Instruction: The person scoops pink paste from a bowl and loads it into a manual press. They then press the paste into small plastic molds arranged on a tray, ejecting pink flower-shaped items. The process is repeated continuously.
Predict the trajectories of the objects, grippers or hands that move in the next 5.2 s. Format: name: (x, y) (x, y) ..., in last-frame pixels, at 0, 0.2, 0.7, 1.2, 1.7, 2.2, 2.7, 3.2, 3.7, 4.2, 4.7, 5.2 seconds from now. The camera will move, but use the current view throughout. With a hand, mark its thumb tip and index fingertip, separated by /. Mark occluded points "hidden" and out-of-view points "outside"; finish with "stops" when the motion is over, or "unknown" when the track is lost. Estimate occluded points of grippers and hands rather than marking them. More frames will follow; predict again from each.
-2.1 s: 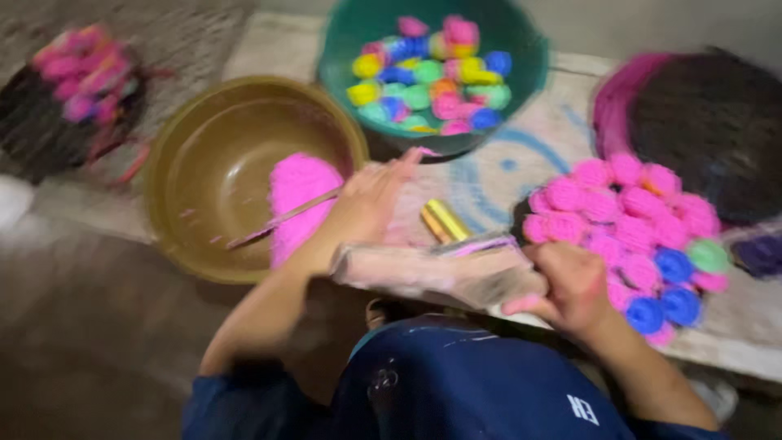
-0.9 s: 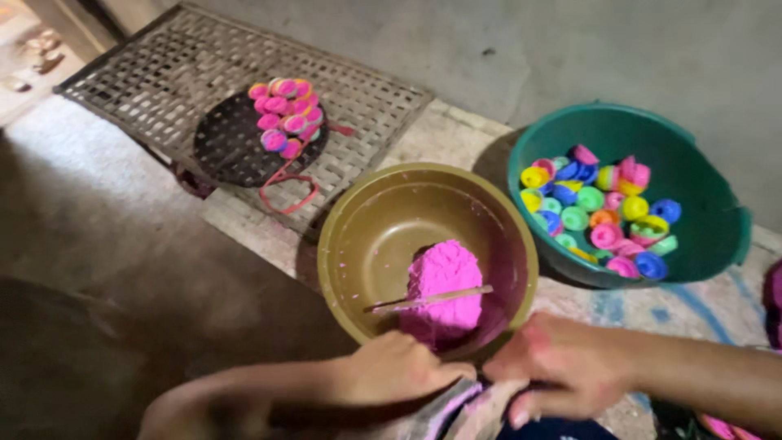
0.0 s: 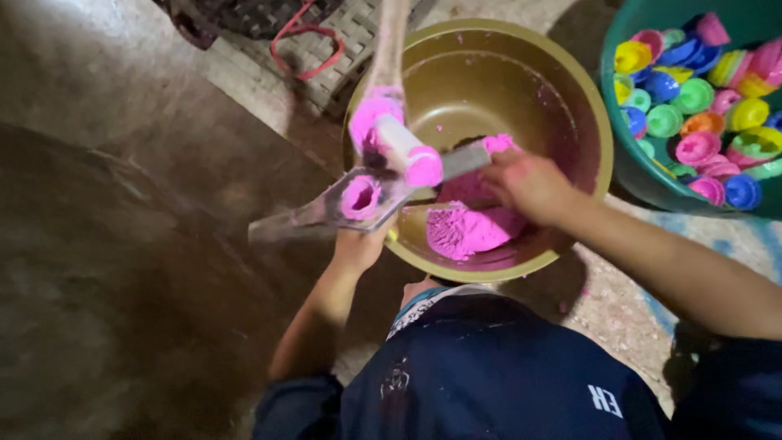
wooden press plunger with white piston: (384, 110) (387, 126) (397, 129) (405, 122) (513, 150) (534, 189) (508, 173) (498, 137) (437, 77) (391, 45) outside outside
wooden press base with brass barrel: (360, 198) (383, 201) (388, 196) (393, 188) (457, 207) (476, 217) (457, 213) (451, 189) (427, 149) (387, 109) (596, 295) outside
thin spatula stick: (446, 205) (451, 203) (479, 208) (514, 216) (562, 225) (521, 232) (502, 227) (508, 211) (475, 215) (472, 204) (460, 188) (460, 188)
lump of pink paste: (474, 214) (476, 207) (478, 209) (484, 196) (498, 181) (484, 179) stops
left hand: (397, 211)/(400, 197) (416, 190)/(414, 176) (418, 181)/(404, 161) (423, 177)/(403, 158) (477, 202)/(474, 157) (494, 228)/(500, 199) (460, 219)/(478, 180) (459, 188)/(463, 148) (453, 161)/(440, 120) (419, 119)/(403, 103) (584, 323)/(613, 298) outside
right hand: (493, 186)/(483, 170) (485, 206)/(485, 196) (494, 175)/(497, 176) (509, 251)/(489, 235) (613, 242)/(587, 229) (578, 272)/(555, 238) (547, 269)/(531, 243) (563, 250)/(556, 228) (513, 237)/(503, 208) (500, 235)/(486, 202) outside outside

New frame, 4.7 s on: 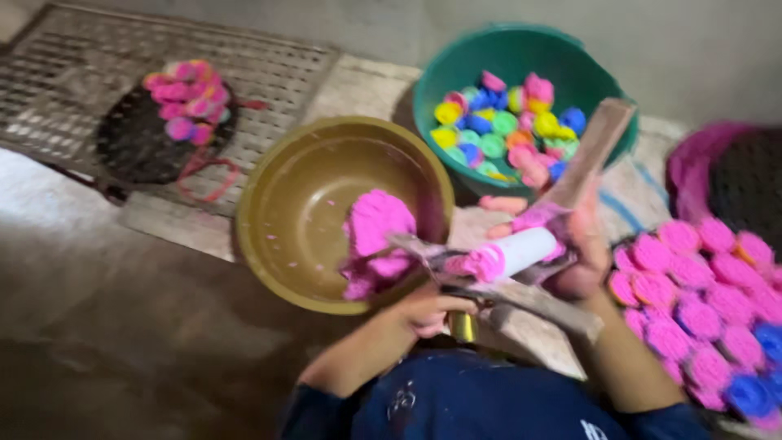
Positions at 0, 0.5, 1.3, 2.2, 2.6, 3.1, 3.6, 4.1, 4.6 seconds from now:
wooden press plunger with white piston: (552, 220) outside outside outside outside outside outside outside outside
wooden press base with brass barrel: (477, 279) (689, 390) outside outside (775, 309) (773, 284) outside (781, 308) (721, 305)
round dark tray stacked with filled molds: (703, 315) (703, 315) (752, 315) (750, 254) stops
left hand: (475, 304)/(491, 277) (699, 418)/(739, 391) (620, 314)/(604, 287) (672, 197)/(675, 179) outside outside (743, 232)/(767, 264) (757, 258)/(778, 225) (712, 201)/(733, 208)
right hand: (579, 221)/(572, 148) outside outside outside outside outside outside outside outside/(780, 415)

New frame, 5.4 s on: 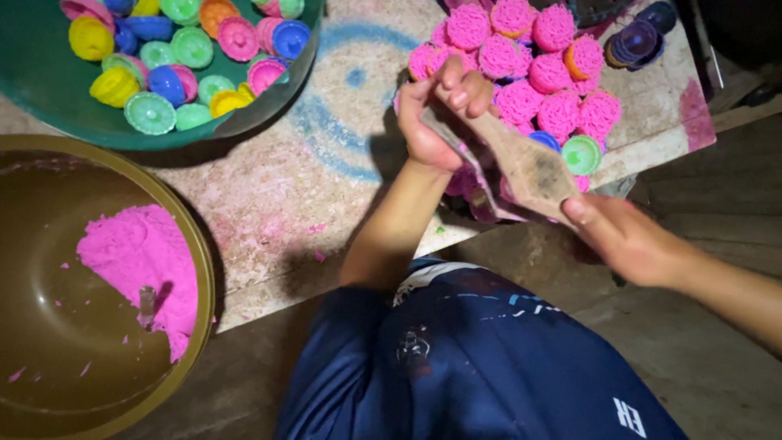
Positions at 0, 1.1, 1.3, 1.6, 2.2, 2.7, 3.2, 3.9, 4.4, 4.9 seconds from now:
wooden press plunger with white piston: (538, 175) (551, 158) (555, 160) (623, 146) (585, 121) (571, 125) (581, 123) (629, 111) (670, 167) (556, 413)
wooden press base with brass barrel: (489, 186) (505, 170) (508, 162) (570, 146) (550, 147) (538, 149) (548, 147) (588, 120) (629, 184) (494, 387)
left hand: (425, 80)/(446, 88) (433, 70)/(483, 85) (452, 135)/(474, 140) (479, 165)/(490, 105) (474, 20)/(497, 55) (467, 22)/(487, 56) (484, 20)/(497, 49) (529, 93)/(528, 105) (569, 198)/(585, 139) (570, 376)/(577, 357)
right hand: (569, 199)/(564, 222) (582, 193)/(568, 213) (590, 202)/(566, 207) (654, 193)/(594, 194) (631, 144)/(626, 194) (615, 149)/(604, 176) (625, 142)/(614, 165) (672, 149)/(645, 181) (667, 226)/(642, 219) (622, 432)/(568, 340)

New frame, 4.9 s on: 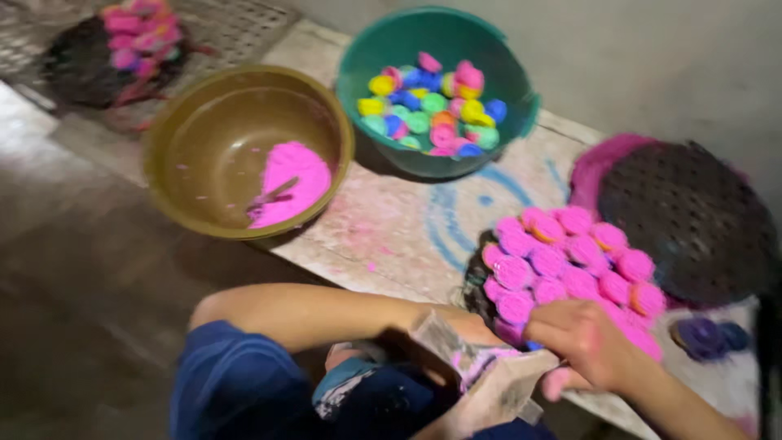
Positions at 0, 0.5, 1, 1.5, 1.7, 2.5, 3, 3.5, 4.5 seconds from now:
wooden press plunger with white piston: (503, 389) (267, 304) (179, 117) (152, 126) (151, 126) (173, 107) (222, 143) (197, 130) (193, 119)
wooden press base with brass barrel: (470, 361) (136, 243) (133, 176) (146, 184) (145, 185) (157, 159) (192, 174) (178, 167) (165, 158)
thin spatula stick: (274, 196) (274, 196) (274, 196) (274, 189) (274, 187) (276, 174) (218, 178) (200, 171) (202, 172)
lump of pink paste: (291, 183) (291, 183) (291, 183) (277, 210) (271, 202) (165, 164) (27, 121) stops
left hand: (523, 419)/(539, 407) (162, 273)/(200, 261) (164, 190)/(174, 184) (173, 172)/(169, 159) (173, 170)/(166, 156) (173, 163)/(145, 122) (209, 185)/(199, 148) (186, 173)/(178, 145) (191, 174)/(172, 124)
right hand: (542, 412)/(544, 359) (286, 290)/(301, 278) (212, 138)/(195, 103) (246, 163)/(252, 163) (241, 170)/(247, 170) (254, 173)/(258, 174) (198, 170)/(197, 162) (174, 159)/(174, 150) (179, 162)/(176, 148)

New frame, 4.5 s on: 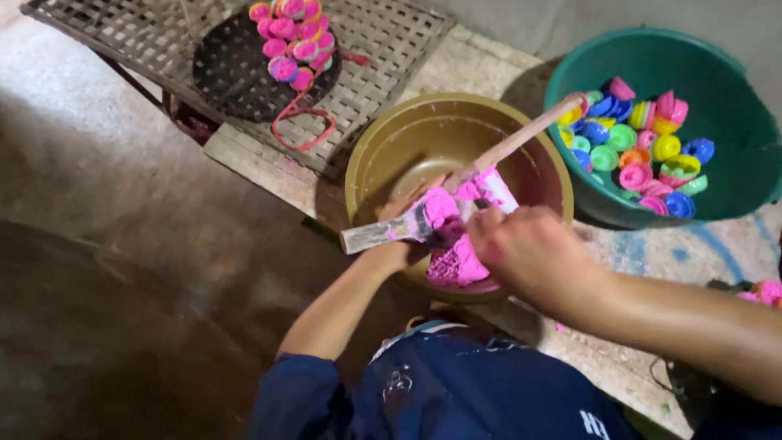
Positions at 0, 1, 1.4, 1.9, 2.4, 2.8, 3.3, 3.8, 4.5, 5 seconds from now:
wooden press plunger with white piston: (474, 171) (423, 110) (426, 104) (412, 108) (625, 219) outside outside outside outside outside
wooden press base with brass barrel: (434, 214) (425, 180) (433, 184) (411, 178) (505, 258) (631, 340) outside outside outside outside
thin spatula stick: (462, 227) (460, 213) (467, 207) (472, 210) (465, 209) stops
left hand: (456, 232)/(454, 178) (428, 176)/(387, 122) (424, 185)/(393, 122) (416, 167)/(394, 133) (504, 293)/(525, 281) (647, 380)/(645, 335) outside outside outside outside
right hand: (505, 242)/(499, 223) (473, 242)/(473, 218) (484, 233)/(484, 211) (498, 235)/(492, 214) (633, 232)/(612, 168) outside outside outside outside outside

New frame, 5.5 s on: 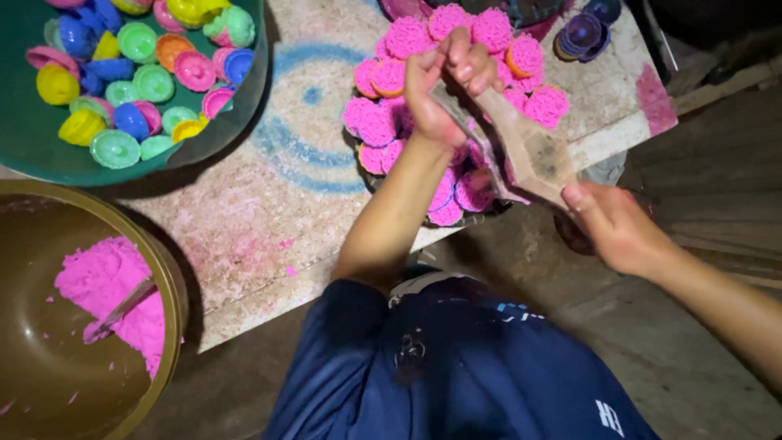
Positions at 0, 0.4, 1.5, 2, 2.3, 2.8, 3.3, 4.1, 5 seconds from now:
wooden press plunger with white piston: (538, 156) (549, 149) (542, 115) (535, 97) (557, 95) (594, 113) (568, 130) (577, 118) (624, 148)
wooden press base with brass barrel: (492, 165) (506, 156) (503, 136) (499, 118) (514, 109) (553, 144) (536, 153) (545, 138) (582, 167)
left hand: (435, 57)/(451, 68) (449, 46)/(474, 53) (431, 13)/(455, 51) (416, 3)/(457, 30) (466, 97)/(490, 96) (515, 53)/(525, 39) (492, 35)/(492, 64) (495, 21)/(505, 48) (514, 223)/(540, 181)
right hand: (575, 190)/(579, 217) (585, 186)/(574, 205) (582, 138)/(584, 183) (578, 126)/(578, 165) (604, 124)/(584, 166) (641, 145)/(609, 201) (610, 153)/(610, 190) (615, 150)/(617, 167) (626, 236)/(623, 213)

